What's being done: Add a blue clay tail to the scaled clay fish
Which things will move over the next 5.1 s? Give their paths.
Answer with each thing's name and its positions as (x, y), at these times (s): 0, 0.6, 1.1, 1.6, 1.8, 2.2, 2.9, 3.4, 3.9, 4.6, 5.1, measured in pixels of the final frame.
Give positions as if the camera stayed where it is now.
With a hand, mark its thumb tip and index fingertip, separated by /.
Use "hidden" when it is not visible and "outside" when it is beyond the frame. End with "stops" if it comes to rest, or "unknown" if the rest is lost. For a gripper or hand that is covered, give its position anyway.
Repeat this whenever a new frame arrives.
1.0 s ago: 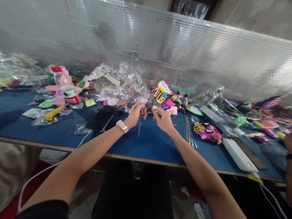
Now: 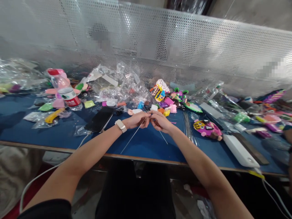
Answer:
thin silver wire: (133, 136) (132, 132) (139, 130) (143, 131) (150, 130) (146, 110) (159, 128) (146, 107) (148, 105) (152, 118) (151, 121)
thin silver wire: (162, 135) (164, 130) (164, 131) (161, 133) (164, 136) (185, 127) hidden hidden hidden hidden hidden
left hand: (152, 114)/(146, 126) (155, 112)/(151, 122) (147, 105)/(149, 109) (147, 104)/(146, 106) (147, 104)/(142, 107) (146, 102)/(146, 106) (150, 107)/(151, 108) (135, 97)/(136, 99) (133, 96)/(137, 97) (149, 105)/(152, 101) (154, 110)/(151, 111)
right hand: (148, 116)/(146, 115) (152, 107)/(152, 112) (153, 109)/(152, 108) (148, 111)/(149, 113) (141, 123)/(144, 125) (168, 113)/(168, 117) (146, 114)/(148, 123) (153, 112)/(151, 109) (166, 102)/(159, 102) (160, 103)/(158, 105) (154, 109)/(152, 109)

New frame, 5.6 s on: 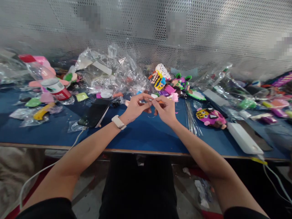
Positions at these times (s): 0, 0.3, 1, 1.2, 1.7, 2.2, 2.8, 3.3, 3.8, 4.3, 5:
thin silver wire: (151, 116) (151, 115) (152, 115) (151, 115) (151, 115) (153, 116) (158, 117) (158, 115) (156, 112) (159, 115) (159, 116)
left hand: (155, 103)/(153, 99) (155, 103)/(152, 100) (156, 104)/(154, 100) (156, 104)/(154, 100) (155, 102)/(154, 100) (154, 101)/(154, 100) (152, 103)/(152, 104) (152, 103)/(151, 104) (153, 101)/(150, 105) (151, 103)/(155, 101) (151, 106)/(150, 108)
right hand: (152, 100)/(152, 104) (153, 98)/(152, 104) (155, 97)/(154, 105) (154, 97)/(153, 104) (154, 96)/(153, 103) (153, 99)/(153, 103) (152, 104)/(153, 107) (150, 105)/(151, 107) (151, 104)/(151, 107) (153, 104)/(154, 106) (152, 108)/(153, 110)

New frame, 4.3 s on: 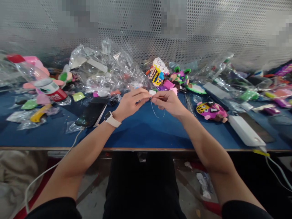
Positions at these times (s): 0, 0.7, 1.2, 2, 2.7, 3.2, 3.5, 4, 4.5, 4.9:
thin silver wire: (157, 112) (157, 113) (153, 108) (157, 110) (158, 112) (159, 115) (158, 115) (155, 110) (152, 107) (156, 112)
left hand: (148, 99)/(153, 98) (149, 103)/(148, 105) (150, 103)/(147, 106) (148, 102)/(148, 103) (147, 100)/(149, 100) (148, 107)/(150, 105) (149, 105)/(149, 106) (149, 103)/(147, 106) (150, 103)/(146, 105) (148, 100)/(149, 101)
right hand: (150, 100)/(152, 103) (150, 105)/(152, 106) (150, 104)/(150, 107) (150, 102)/(151, 105) (149, 103)/(151, 104) (149, 106)/(152, 109) (148, 108)/(152, 108) (150, 104)/(150, 107) stops

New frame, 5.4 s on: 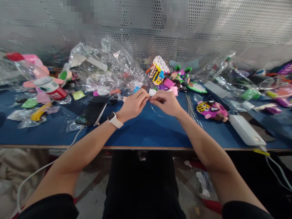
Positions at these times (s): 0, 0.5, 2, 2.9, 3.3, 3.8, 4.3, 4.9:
thin silver wire: (156, 111) (157, 110) (149, 98) (149, 99) (151, 106) (149, 100) (144, 96) (151, 100)
left hand: (147, 98)/(149, 101) (149, 100)/(151, 103) (151, 93)/(140, 104) (149, 92)/(148, 99) (150, 94)/(150, 98) (148, 94)/(147, 99) (143, 91)/(142, 94) (147, 92)/(146, 96)
right hand: (150, 101)/(150, 102) (151, 102)/(153, 103) (152, 91)/(159, 101) (150, 93)/(152, 98) (153, 93)/(153, 98) (172, 92)/(175, 91) unknown

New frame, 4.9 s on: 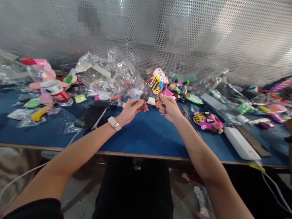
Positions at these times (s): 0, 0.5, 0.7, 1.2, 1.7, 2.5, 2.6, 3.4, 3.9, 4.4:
thin silver wire: (150, 108) (151, 109) (153, 110) (149, 107) (143, 105) (151, 112) (151, 113) (150, 112) (151, 112) (148, 113)
thin silver wire: (166, 92) (165, 93) (166, 93) (162, 92) (158, 98) (155, 105) (154, 105) (149, 97) (141, 94) (132, 76)
left hand: (146, 100)/(145, 104) (151, 106)/(149, 111) (151, 106)/(150, 112) (146, 99)/(146, 103) (136, 95)/(135, 99) (150, 106)/(148, 112) (149, 107)/(148, 111) (148, 104)/(146, 106) (150, 111)/(149, 113) (148, 104)/(147, 105)
right hand: (158, 91)/(158, 100) (157, 92)/(159, 102) (156, 93)/(159, 103) (158, 94)/(154, 105) (153, 100)/(151, 107) (150, 108)/(148, 111) (150, 107)/(149, 109) (154, 98)/(152, 99) (149, 104)/(148, 102) (148, 105)/(149, 109)

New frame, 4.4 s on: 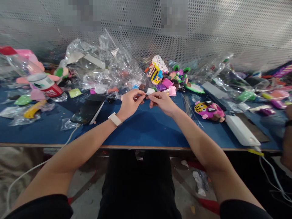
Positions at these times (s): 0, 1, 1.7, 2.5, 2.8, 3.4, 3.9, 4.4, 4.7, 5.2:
thin silver wire: (128, 64) (115, 110) (114, 100) (119, 96) (121, 95) (115, 100) (115, 99) (131, 99) (140, 99) (143, 92)
left hand: (147, 95)/(146, 96) (143, 97)/(144, 98) (142, 97)/(142, 98) (144, 98)/(145, 99) (145, 99)/(146, 100) (146, 96)/(146, 99) (147, 99)/(147, 101) (148, 98)/(147, 104) (147, 97)/(146, 104) (144, 96)/(145, 100)
right hand: (146, 96)/(148, 100) (145, 97)/(146, 99) (145, 98)/(143, 97) (144, 97)/(145, 100) (145, 98)/(147, 99) (148, 94)/(150, 90) (149, 96)/(147, 97) (149, 98)/(146, 100) (148, 101)/(145, 104) (145, 99)/(148, 102)

